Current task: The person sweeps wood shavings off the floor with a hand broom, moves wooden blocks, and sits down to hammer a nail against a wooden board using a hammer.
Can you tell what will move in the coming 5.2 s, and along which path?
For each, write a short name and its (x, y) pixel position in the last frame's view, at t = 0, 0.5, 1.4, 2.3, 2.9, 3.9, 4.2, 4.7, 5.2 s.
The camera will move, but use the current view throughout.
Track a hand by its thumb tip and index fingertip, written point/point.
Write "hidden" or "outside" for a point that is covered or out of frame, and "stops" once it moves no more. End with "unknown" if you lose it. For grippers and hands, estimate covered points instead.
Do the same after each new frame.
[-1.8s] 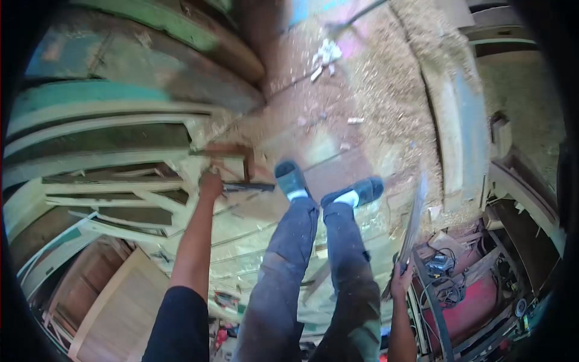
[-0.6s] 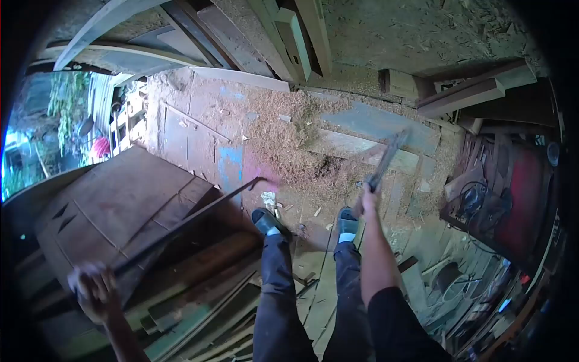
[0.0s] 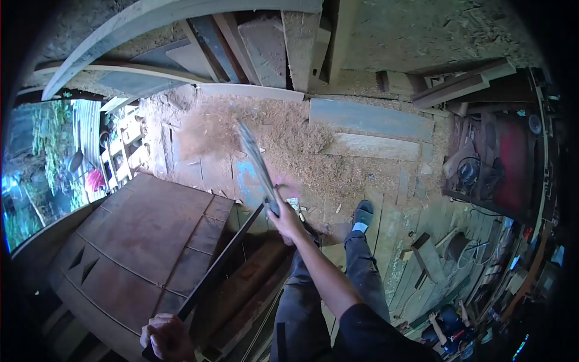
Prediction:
hand broom: (260, 172) (332, 174) (266, 176) (321, 195) (296, 208) (252, 205) (319, 218) (337, 189) (286, 202)
long metal crowbar: (217, 264) (215, 255) (205, 263) (200, 244) (196, 259) (230, 292) (232, 279) stops
left hand: (148, 336)/(155, 325) (132, 329)/(147, 331) (133, 327)/(140, 323) (138, 353)/(132, 327) (147, 349)/(159, 348) outside outside outside outside
right hand: (271, 211)/(279, 188) (314, 194)/(328, 188) (264, 205)/(276, 192) (308, 208)/(321, 202) (298, 244)/(307, 226) (261, 237)/(267, 219) (317, 249)/(328, 235) (326, 203)/(338, 198) (278, 219)/(292, 208)

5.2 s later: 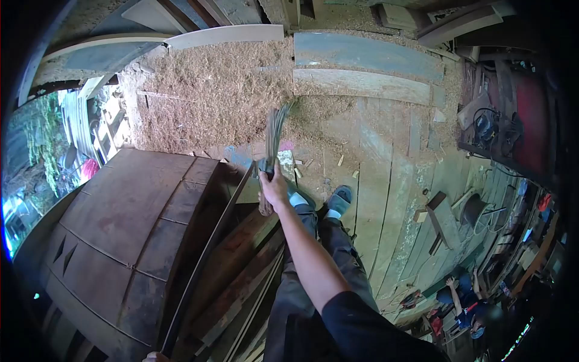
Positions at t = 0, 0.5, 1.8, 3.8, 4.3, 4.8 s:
hand broom: (271, 152) (351, 162) (419, 233) (480, 313) hidden hidden
long metal crowbar: (204, 253) (203, 264) (332, 360) (274, 305) hidden hidden
left hand: outside outside outside (145, 341)/(132, 337) unknown
right hand: (261, 173)/(279, 159) (335, 180)/(352, 172) (401, 250)/(405, 241) (467, 318)/(465, 316) unknown

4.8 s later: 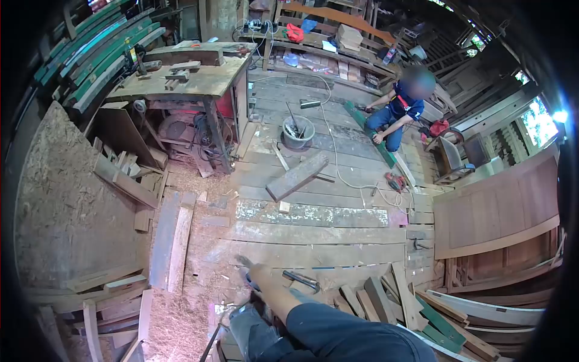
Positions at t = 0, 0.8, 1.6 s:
hand broom: hidden (209, 263) (195, 256)

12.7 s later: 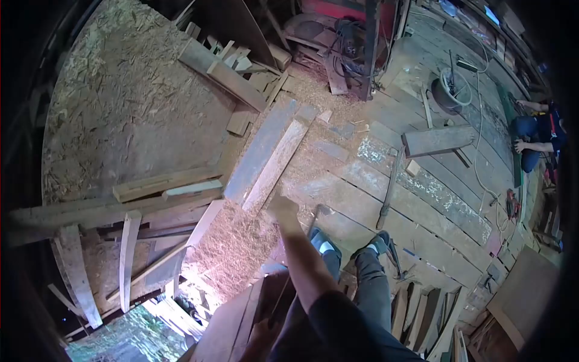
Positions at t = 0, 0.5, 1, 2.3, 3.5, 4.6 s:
long metal crowbar: (291, 271) (323, 283) (359, 294) (429, 260) (445, 210) (500, 258)

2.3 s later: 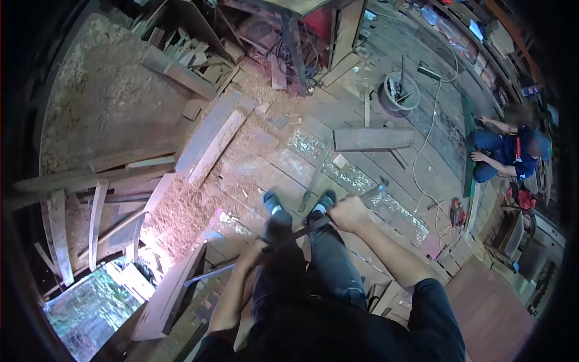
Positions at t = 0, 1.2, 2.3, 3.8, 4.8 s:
long metal crowbar: (291, 237) (304, 198) (400, 259) (472, 258) (456, 261)
left hand: (274, 250)/(270, 251) (297, 207)/(291, 201) (421, 258)/(414, 261) (497, 288)/(495, 291) (493, 269)/(489, 279)
right hand: (335, 219)/(338, 217) (403, 182)/(404, 159) (443, 150)/(441, 152) (443, 219)/(438, 217) (439, 243)/(432, 242)

